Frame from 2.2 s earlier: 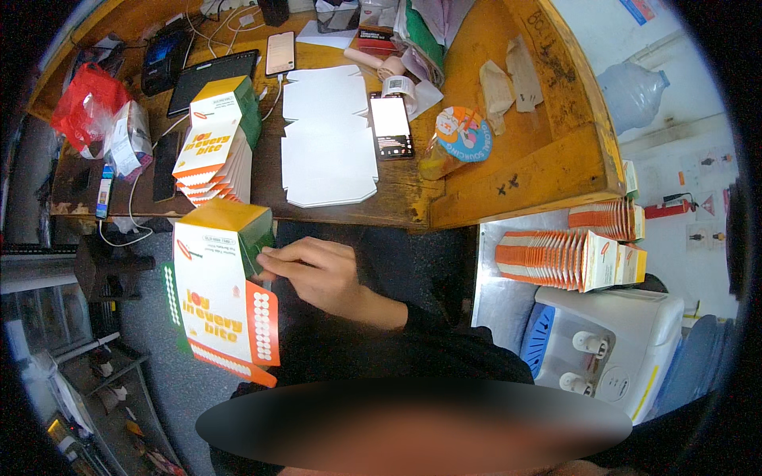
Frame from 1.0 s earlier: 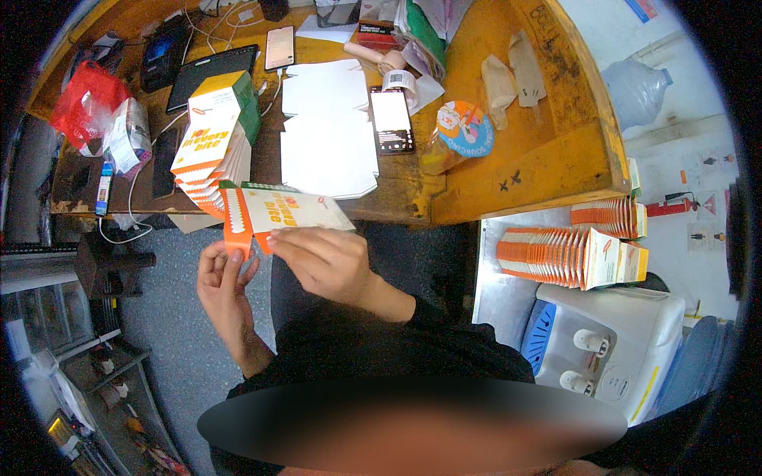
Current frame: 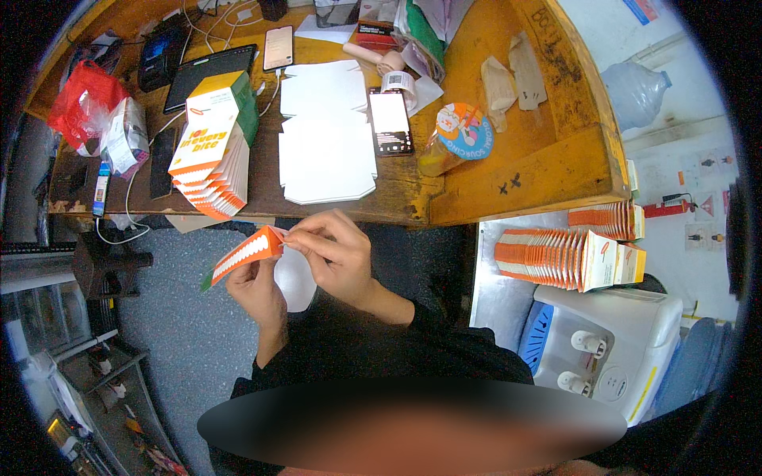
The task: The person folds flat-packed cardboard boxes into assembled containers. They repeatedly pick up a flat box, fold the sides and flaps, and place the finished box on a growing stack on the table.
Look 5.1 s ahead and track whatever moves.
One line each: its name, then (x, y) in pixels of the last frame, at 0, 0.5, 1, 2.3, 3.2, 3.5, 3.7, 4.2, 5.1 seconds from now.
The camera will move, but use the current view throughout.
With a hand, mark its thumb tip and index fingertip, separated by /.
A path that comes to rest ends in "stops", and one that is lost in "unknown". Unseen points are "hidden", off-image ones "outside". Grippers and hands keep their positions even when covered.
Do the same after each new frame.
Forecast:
printed cardboard food box: (272, 257) (242, 246) (265, 209) (264, 255) (314, 222) (321, 236) (343, 218) (340, 186) (271, 264)
left hand: (272, 249)/(266, 239) (264, 253)/(250, 242) (252, 256)/(243, 243) (312, 263)/(294, 247) (335, 287)/(319, 256) (341, 302)/(349, 284) (348, 309)/(359, 297) (357, 258)/(361, 233) (315, 239)/(315, 231)
right hand: (294, 242)/(289, 235) (287, 262)/(275, 251) (333, 220)/(326, 207) (326, 264)/(323, 247) (395, 202)/(388, 182) (379, 126)/(391, 115) (381, 150)/(384, 154) (376, 213)/(379, 200) (343, 246)/(336, 238)

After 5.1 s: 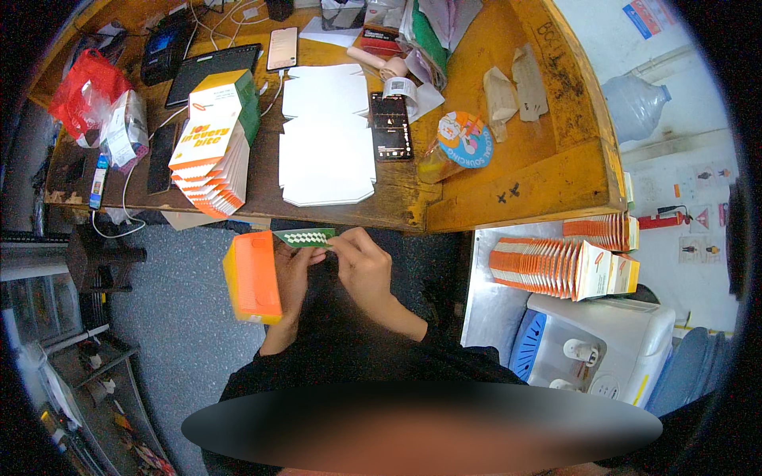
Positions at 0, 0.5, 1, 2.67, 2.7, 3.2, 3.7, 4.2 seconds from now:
printed cardboard food box: (268, 264) (256, 248) (238, 251) (293, 279) (290, 279) (239, 235) (225, 123) (213, 104)
left hand: (312, 241)/(313, 233) (305, 254)/(295, 238) (259, 251)/(259, 244) (289, 253)/(285, 231) (286, 250)/(279, 226) (270, 247)/(272, 219) (245, 141)/(244, 121) (186, 95)/(208, 100)
right hand: (340, 249)/(334, 241) (326, 255)/(313, 239) (286, 258)/(283, 238) (329, 248)/(323, 237) (332, 245)/(324, 233) (287, 247)/(268, 228) (265, 148)/(303, 69) (248, 85)/(249, 50)

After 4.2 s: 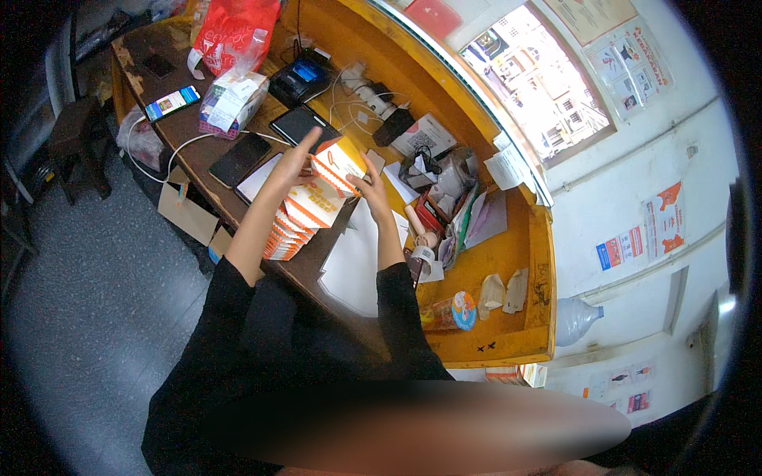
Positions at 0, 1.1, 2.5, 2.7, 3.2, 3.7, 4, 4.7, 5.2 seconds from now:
printed cardboard food box: (333, 174) (296, 202) (324, 182) stops
printed cardboard food box: (356, 256) (356, 256) (432, 269) (430, 245) (331, 269) (332, 282) (334, 291) (304, 289) (390, 324)
left hand: (317, 145)/(319, 162) (307, 237)/(286, 194) (389, 260)/(395, 237) (399, 261)/(396, 243) (326, 278)/(324, 268) (320, 305)/(328, 300) (332, 316)/(336, 304) (313, 315)/(315, 302) (361, 373)/(374, 359)
right hand: (345, 178)/(361, 154) (315, 172)/(341, 150) (448, 273)/(457, 265) (422, 290)/(455, 268) (363, 315)/(375, 294) (351, 313)/(364, 306) (355, 313)/(366, 305) (336, 323)/(344, 311) (431, 357)/(421, 329)

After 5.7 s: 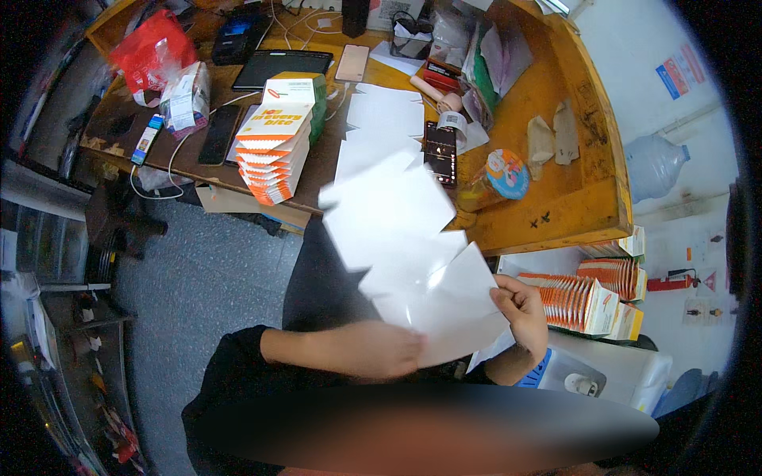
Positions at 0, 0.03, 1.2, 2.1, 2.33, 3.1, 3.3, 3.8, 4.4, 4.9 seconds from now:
printed cardboard food box: (411, 262) (414, 250) (368, 147) (376, 147) (373, 160) (360, 145) (361, 144) (340, 152) (310, 218) (313, 256)
left hand: (395, 361)/(410, 351) (394, 354)/(408, 343) (388, 210)/(390, 213) (387, 207)/(390, 212) (385, 208)/(389, 214) (382, 219)/(373, 198) (382, 223)/(366, 191) (367, 194)/(361, 178) (357, 213)/(337, 188) (312, 231)/(301, 211)
right hand: (491, 288)/(479, 282) (492, 289)/(481, 282) (401, 223)/(402, 217) (398, 220)/(400, 217) (393, 223)/(395, 218) (430, 175)/(440, 163) (410, 161)/(426, 146) (388, 219)/(385, 198) (399, 213)/(402, 208) (381, 217)/(382, 211)

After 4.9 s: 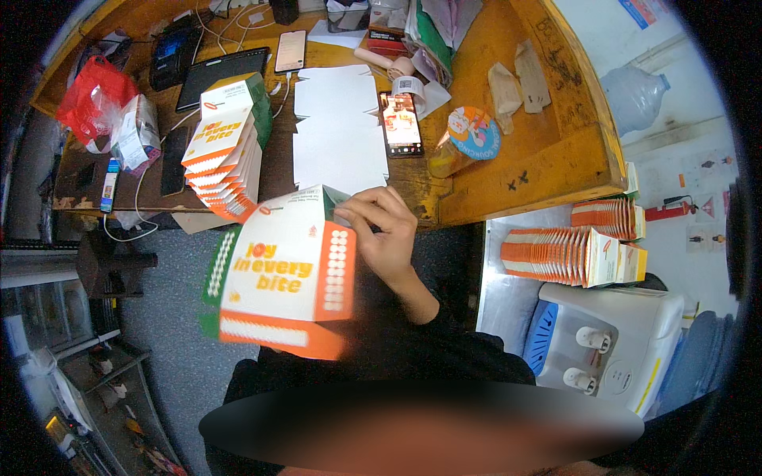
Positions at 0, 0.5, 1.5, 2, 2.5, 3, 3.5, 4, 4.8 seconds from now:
printed cardboard food box: (282, 268) (281, 259) (245, 181) (239, 191) (353, 249) (335, 231) (322, 223) (313, 230) (304, 213)
left hand: (275, 243)/(260, 224) (280, 246)/(269, 231) (318, 235)/(295, 218) (278, 250)/(255, 237) (321, 248)/(325, 239) (300, 231)/(305, 219) (295, 222)/(301, 207) (352, 234)/(331, 203) (327, 211)/(325, 205)
right hand: (344, 210)/(343, 204) (350, 205)/(349, 200) (336, 233)/(326, 230) (391, 146)/(407, 127) (397, 185)/(380, 177) (395, 157)/(400, 146) (352, 178)/(351, 164) (342, 202)/(342, 196) (347, 197)/(346, 190)

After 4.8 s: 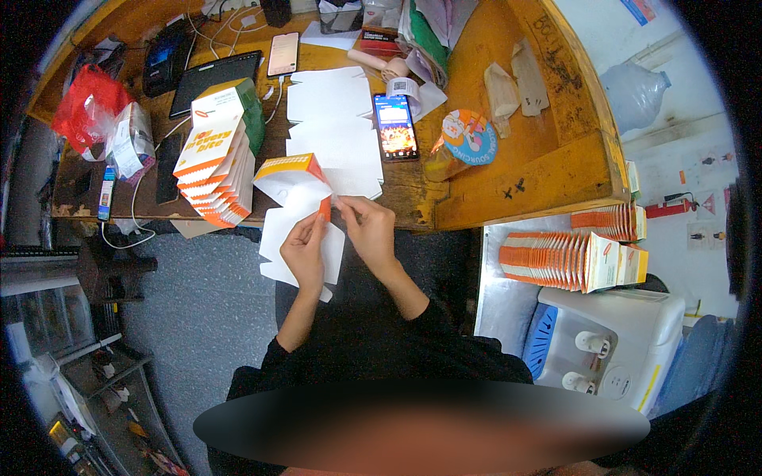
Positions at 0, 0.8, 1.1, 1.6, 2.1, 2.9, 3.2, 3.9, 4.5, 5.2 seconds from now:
printed cardboard food box: (298, 220) (299, 229) (274, 217) (252, 238) (323, 159) (268, 241) (266, 244) (261, 221) (263, 238) (313, 244)
left hand: (321, 217)/(319, 212) (317, 221)/(308, 209) (308, 227)/(295, 215) (301, 244)/(279, 236) (350, 235)/(339, 209) (319, 227)/(321, 216) (310, 231)/(307, 221) (329, 238)/(320, 224) (323, 243)/(310, 231) (273, 248)/(279, 212)
right hand: (340, 203)/(340, 197) (338, 223)/(323, 214) (387, 170)/(388, 147) (328, 272)/(316, 222) (351, 200)/(352, 194) (350, 227)/(341, 220) (347, 231)/(336, 224) (345, 233)/(335, 225) (340, 241)/(332, 233) (348, 234)/(343, 221)

